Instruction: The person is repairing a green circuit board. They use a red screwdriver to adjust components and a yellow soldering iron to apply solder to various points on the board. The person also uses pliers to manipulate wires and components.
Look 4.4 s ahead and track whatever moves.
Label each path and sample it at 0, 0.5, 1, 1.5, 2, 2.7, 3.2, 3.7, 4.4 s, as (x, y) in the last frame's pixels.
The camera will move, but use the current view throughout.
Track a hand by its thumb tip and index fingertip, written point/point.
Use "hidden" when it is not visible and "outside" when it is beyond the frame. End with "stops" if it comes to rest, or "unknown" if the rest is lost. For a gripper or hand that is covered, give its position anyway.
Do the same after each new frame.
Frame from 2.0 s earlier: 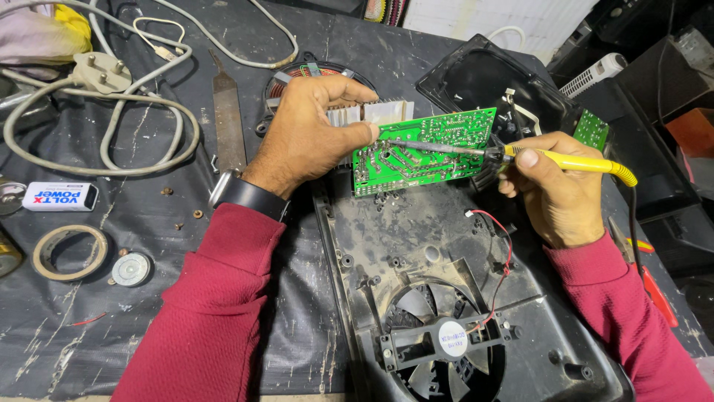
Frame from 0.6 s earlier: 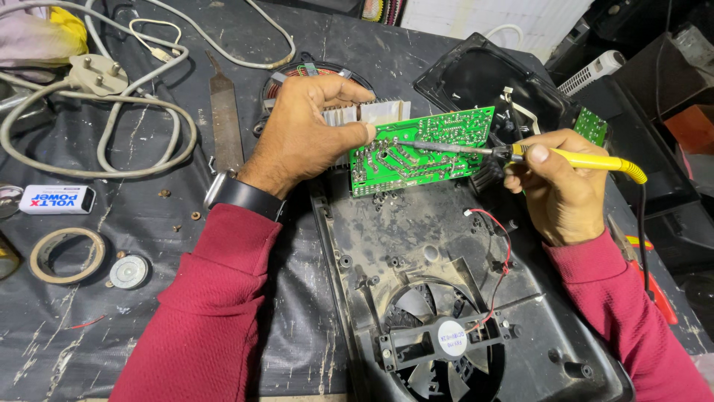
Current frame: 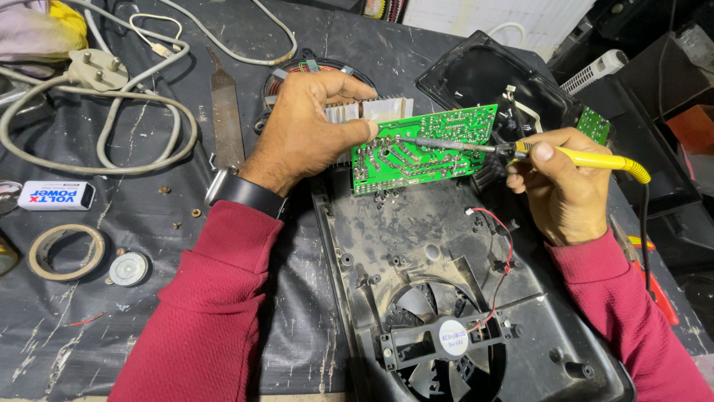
yellow soldering iron: (535, 152) (535, 154) (518, 157) (515, 163) (512, 165) (513, 165) (510, 166) (499, 181) (477, 200)
right hand: (542, 147)/(529, 154) (541, 147)/(529, 155) (523, 161)/(513, 161) (513, 167)/(511, 165) (513, 167)/(509, 173) (512, 167)/(510, 171) (508, 168)/(508, 169) (490, 190)/(504, 170) (469, 212)/(483, 194)

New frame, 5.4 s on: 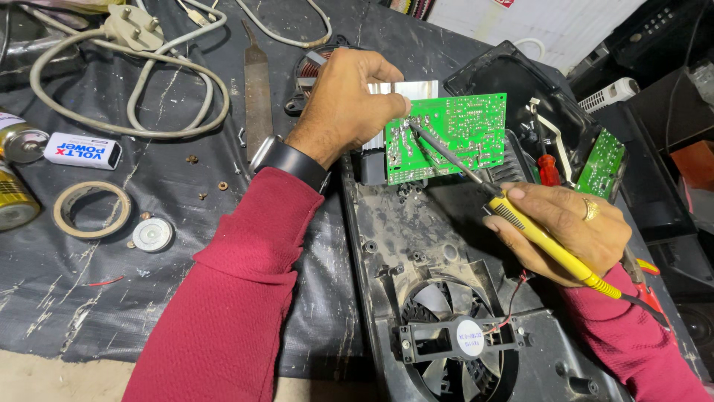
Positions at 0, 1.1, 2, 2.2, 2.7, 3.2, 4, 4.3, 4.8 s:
right hand: (490, 214)/(517, 192) (482, 216)/(505, 199) (484, 217)/(509, 199) (484, 215)/(511, 200) unknown

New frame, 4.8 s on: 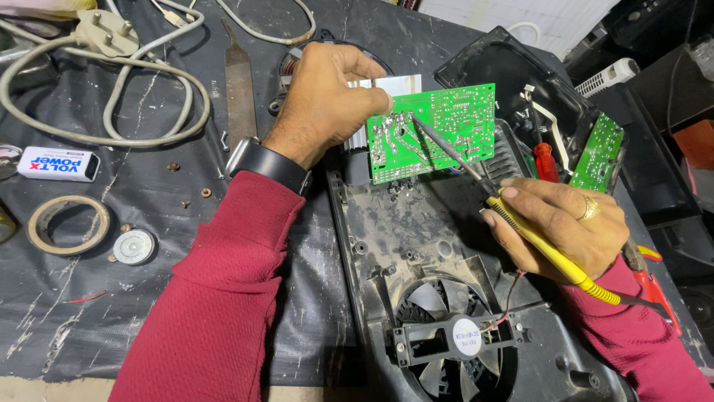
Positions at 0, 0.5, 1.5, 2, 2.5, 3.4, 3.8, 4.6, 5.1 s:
green circuit board with heatsink: (431, 132) (432, 131) (430, 131) (430, 130) (430, 113) (415, 85) (378, 120) (420, 234) (427, 242)
yellow soldering iron: (501, 209) (500, 210) (500, 208) (504, 213) (567, 165) outside outside (675, 134) outside
black plastic casing with fan: (464, 280) (464, 280) (464, 280) (464, 280) (464, 280) (464, 280) (515, 285) (528, 173) (553, 206)
left hand: (384, 101)/(379, 81) (384, 103)/(380, 81) (384, 102)/(382, 82) (384, 101)/(380, 80) (380, 81)/(374, 61) (365, 41)/(356, 28) (311, 113)/(298, 85) (425, 318)/(387, 259) (440, 342)/(398, 284)
right hand: (487, 209)/(511, 193) (488, 210)/(510, 194) (486, 209)/(510, 194) (490, 212)/(513, 196) (548, 170)/(578, 150) outside (649, 336)/outside (651, 144)/(671, 115) outside

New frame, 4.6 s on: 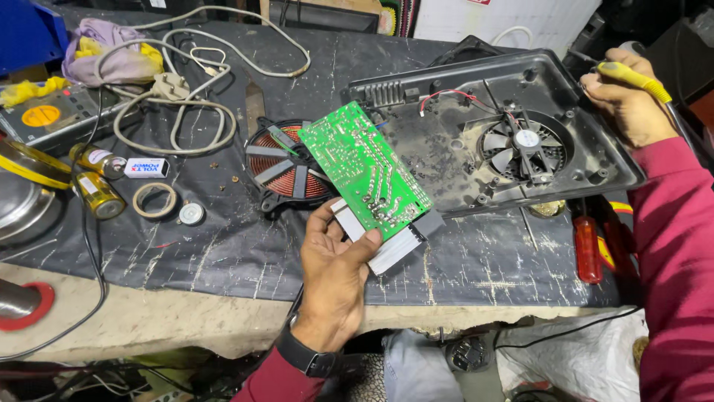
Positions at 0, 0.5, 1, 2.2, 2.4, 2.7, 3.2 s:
green circuit board with heatsink: (364, 173) (366, 175) (373, 170) hidden hidden (348, 211) (324, 219)
yellow soldering iron: (616, 71) (683, 84) (568, 197) hidden hidden hidden (649, 330)
black plastic casing with fan: (491, 134) (451, 131) stops
left hand: (374, 233)/(346, 198) (385, 246)/(353, 211) (395, 237)/(362, 202) unknown
right hand: (596, 85)/(609, 57) (702, 145)/(669, 128) (582, 227)/(565, 197) (448, 264)/(425, 236) (466, 256)/(442, 234) (541, 263)/(516, 242) (685, 339)/(659, 334)

